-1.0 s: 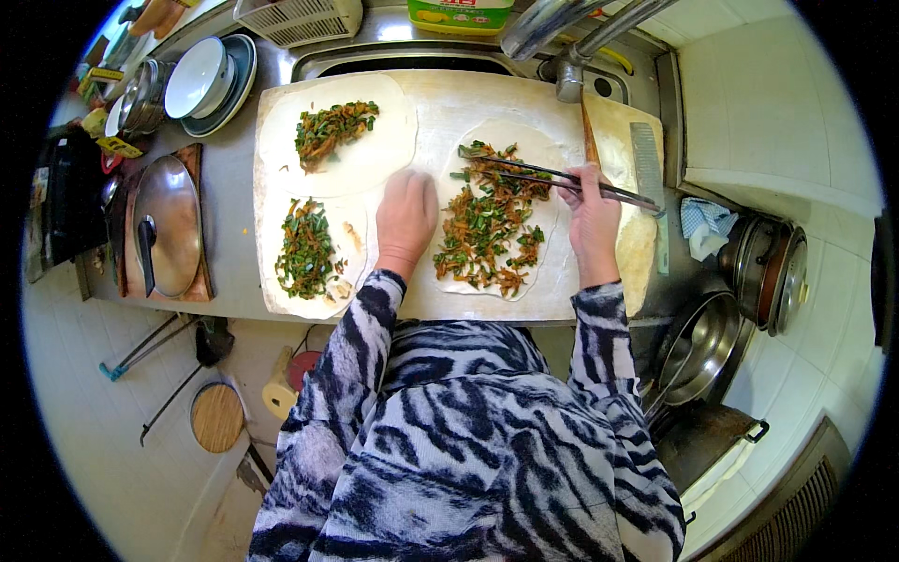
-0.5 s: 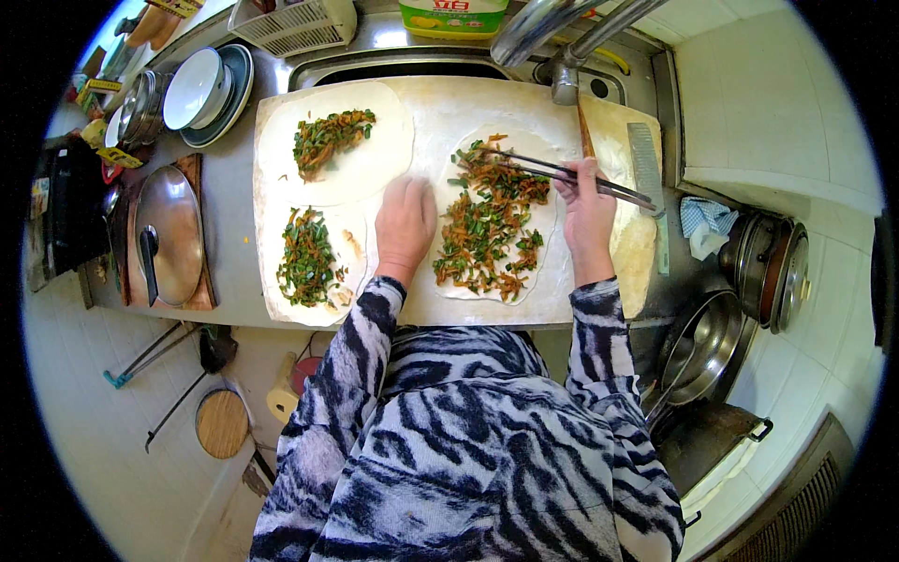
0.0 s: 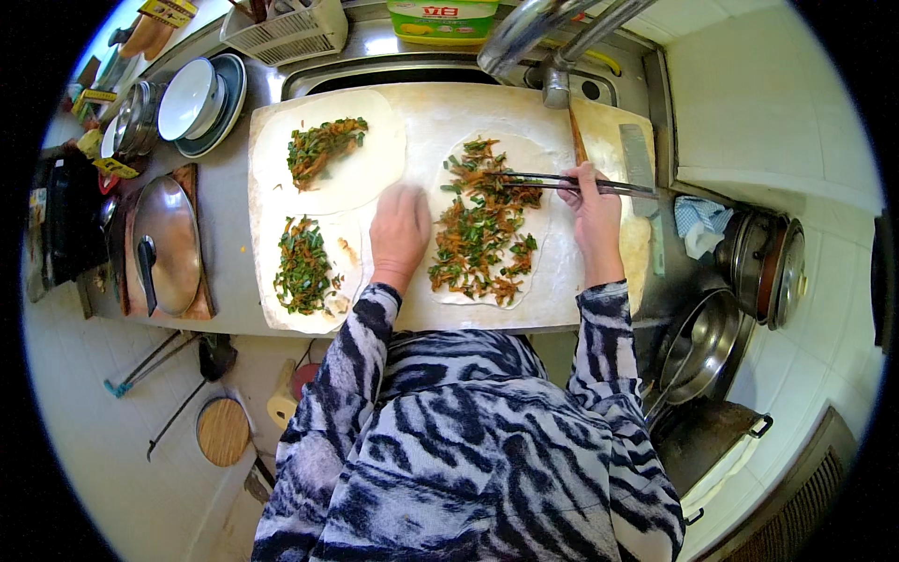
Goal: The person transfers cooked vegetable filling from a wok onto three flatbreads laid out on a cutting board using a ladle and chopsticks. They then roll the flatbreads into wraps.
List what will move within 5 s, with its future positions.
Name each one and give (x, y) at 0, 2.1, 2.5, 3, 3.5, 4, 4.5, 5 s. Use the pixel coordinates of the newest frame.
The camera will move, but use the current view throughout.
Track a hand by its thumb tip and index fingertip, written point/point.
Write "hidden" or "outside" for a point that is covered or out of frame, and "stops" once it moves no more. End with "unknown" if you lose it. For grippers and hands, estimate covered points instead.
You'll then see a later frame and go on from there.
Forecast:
pair of dark chopsticks: (573, 184) (608, 199) (613, 198) (599, 236) (601, 245) (548, 216) (541, 213) (570, 229)
right hand: (589, 162)/(573, 169) (629, 184)/(610, 190) (630, 185)/(614, 188) (623, 226)/(608, 229) (627, 236)/(611, 237) (564, 198)/(548, 205) (559, 197)/(545, 198) (588, 216)/(573, 216)

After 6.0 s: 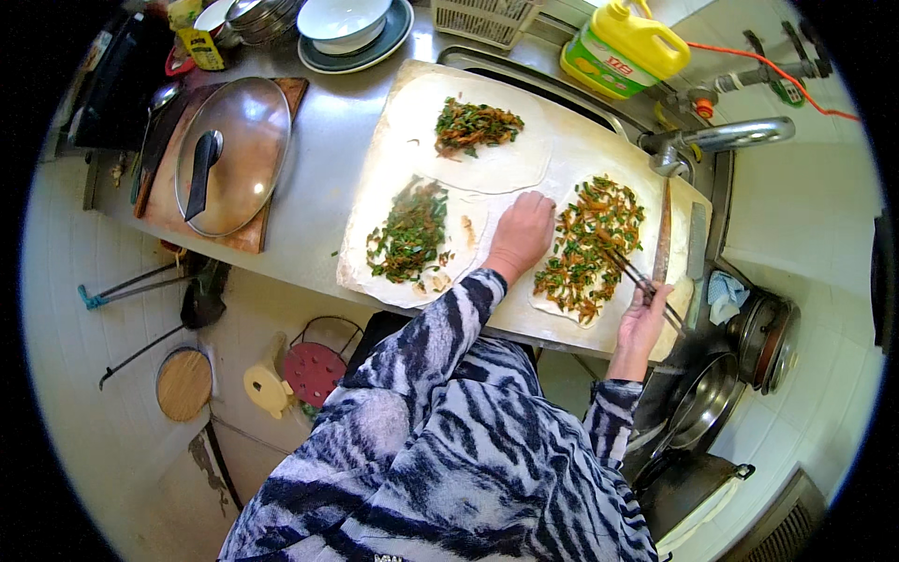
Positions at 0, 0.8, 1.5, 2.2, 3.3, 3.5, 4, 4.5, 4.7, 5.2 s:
pair of dark chopsticks: (639, 280) (585, 194) (537, 236) (621, 253) (661, 301) (668, 303) (646, 303) (612, 310) (611, 315) (601, 338)
left hand: (553, 215)/(550, 210) (553, 220)/(553, 214) (539, 223)/(540, 217) (536, 205)/(535, 201) stops
right hand: (670, 289)/(655, 283) (577, 186)/(577, 181) (522, 229)/(528, 215) (642, 250)/(625, 243) (680, 301)/(665, 293) (680, 300)/(667, 292) (659, 294)/(644, 286) (620, 300)/(606, 294) (618, 305)/(603, 300) (608, 328)/(594, 324)

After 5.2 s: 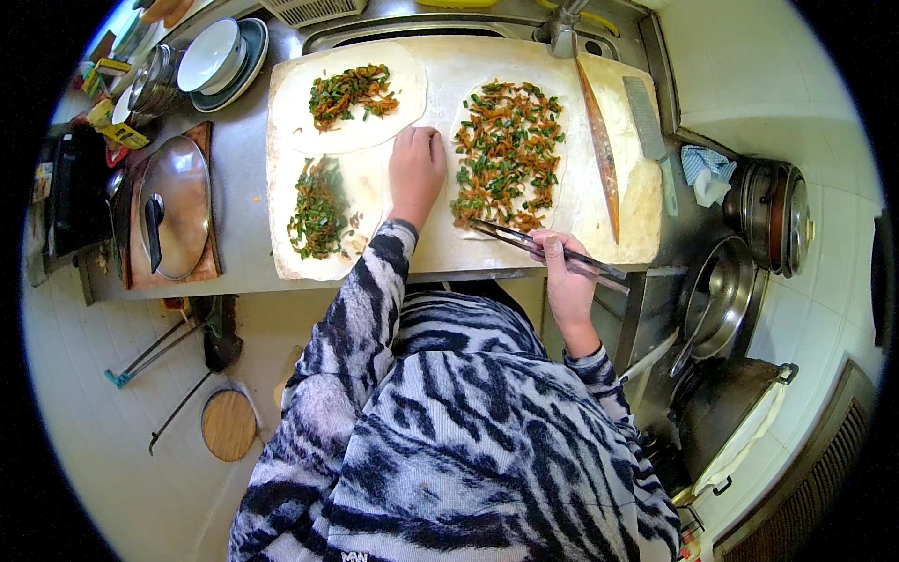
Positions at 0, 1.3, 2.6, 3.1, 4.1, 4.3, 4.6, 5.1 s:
pair of dark chopsticks: (551, 251) (567, 193) (556, 171) (550, 160) (582, 207) (585, 229) (586, 245) (596, 247)
right hand: (552, 237)/(538, 239) (591, 185)/(574, 188) (574, 157)/(558, 159) (564, 149)/(548, 151) (601, 205)/(586, 202) (596, 220)/(583, 220) (598, 235)/(584, 237) (614, 241)/(599, 238)

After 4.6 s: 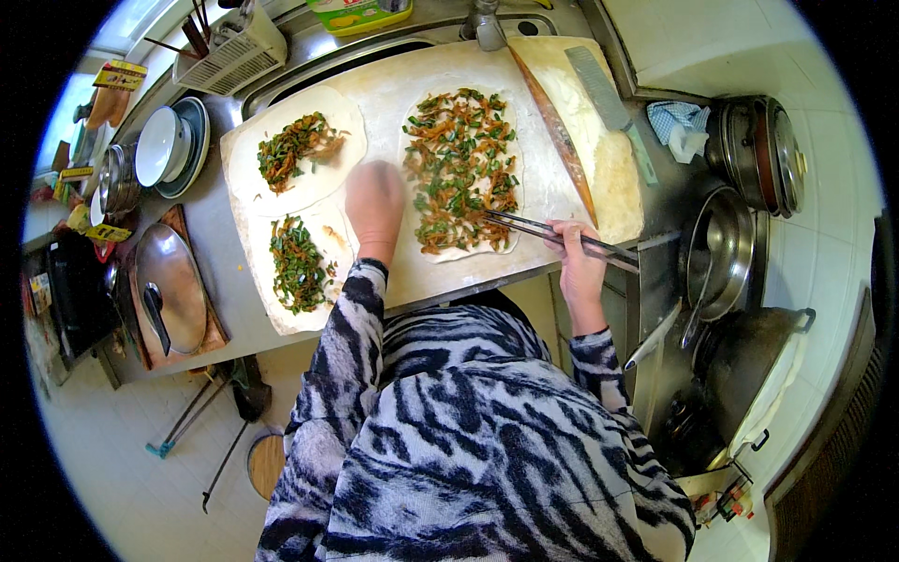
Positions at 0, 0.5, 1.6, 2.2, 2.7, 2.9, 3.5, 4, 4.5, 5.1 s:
pair of dark chopsticks: (565, 237) (577, 236) (576, 196) (457, 133) (492, 149) (575, 180) (564, 231) (588, 222) (567, 225) (576, 201)
right hand: (574, 224)/(561, 229) (593, 225)/(578, 226) (606, 194)/(588, 194) (514, 120)/(489, 131) (525, 136)/(502, 140) (601, 175)/(579, 172) (578, 218)/(561, 219) (611, 216)/(592, 212) (597, 215)/(576, 214) (606, 197)/(587, 194)

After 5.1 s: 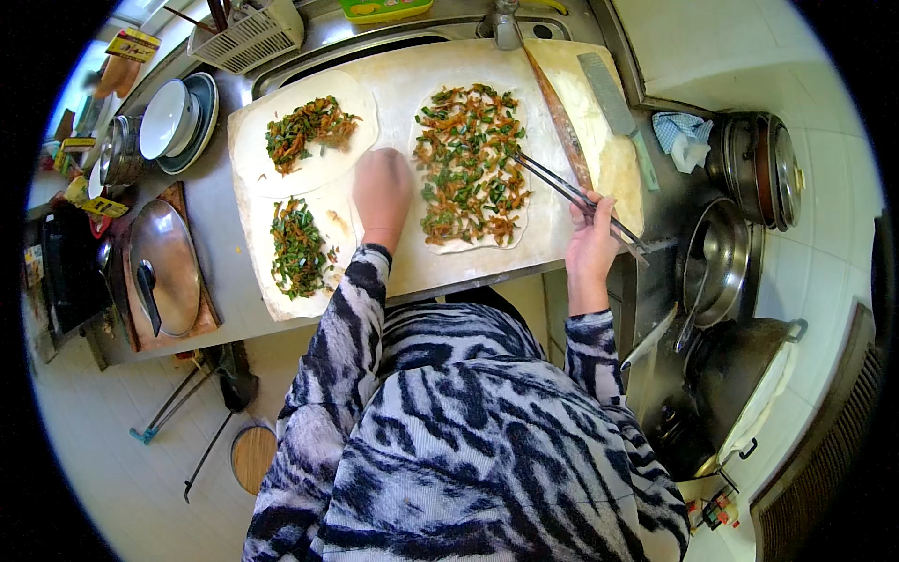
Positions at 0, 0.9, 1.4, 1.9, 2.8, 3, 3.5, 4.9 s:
pair of dark chopsticks: (582, 201) (587, 245) (583, 249) (587, 243) (354, 226) (357, 224) (369, 230) (369, 230)
left hand: (400, 157)/(395, 157) (400, 156)/(394, 157) (399, 158)/(395, 158) (399, 158)/(394, 160) (306, 298)/(310, 297) (322, 290)/(326, 289) (410, 143)/(406, 139) (447, 111)/(445, 104)
right hand: (611, 199)/(592, 195) (600, 234)/(584, 231) (602, 240)/(583, 239) (624, 240)/(598, 235) (383, 238)/(364, 229) (392, 239)/(368, 231) (526, 106)/(521, 101) (501, 106)/(501, 95)

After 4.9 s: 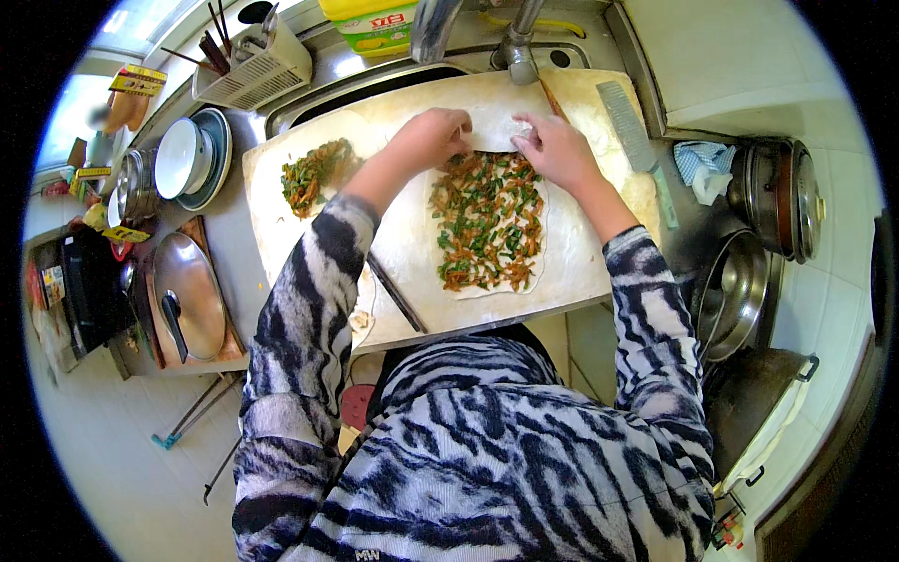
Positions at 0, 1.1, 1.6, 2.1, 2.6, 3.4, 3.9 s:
flatbread topped with vegetable filling: (489, 208) (488, 222) (488, 227) stops
left hand: (464, 145)/(463, 137) (461, 176)/(458, 166) (451, 192)/(450, 177) (439, 202)/(438, 180) (432, 200)/(428, 185) (425, 202)/(425, 195) (422, 200)/(419, 193)
right hand: (520, 142)/(519, 129) (517, 183)/(520, 174) (518, 193)/(523, 181) (535, 202)/(535, 186) (540, 211)/(546, 194) (542, 170)/(547, 170) (502, 246)/(496, 243)

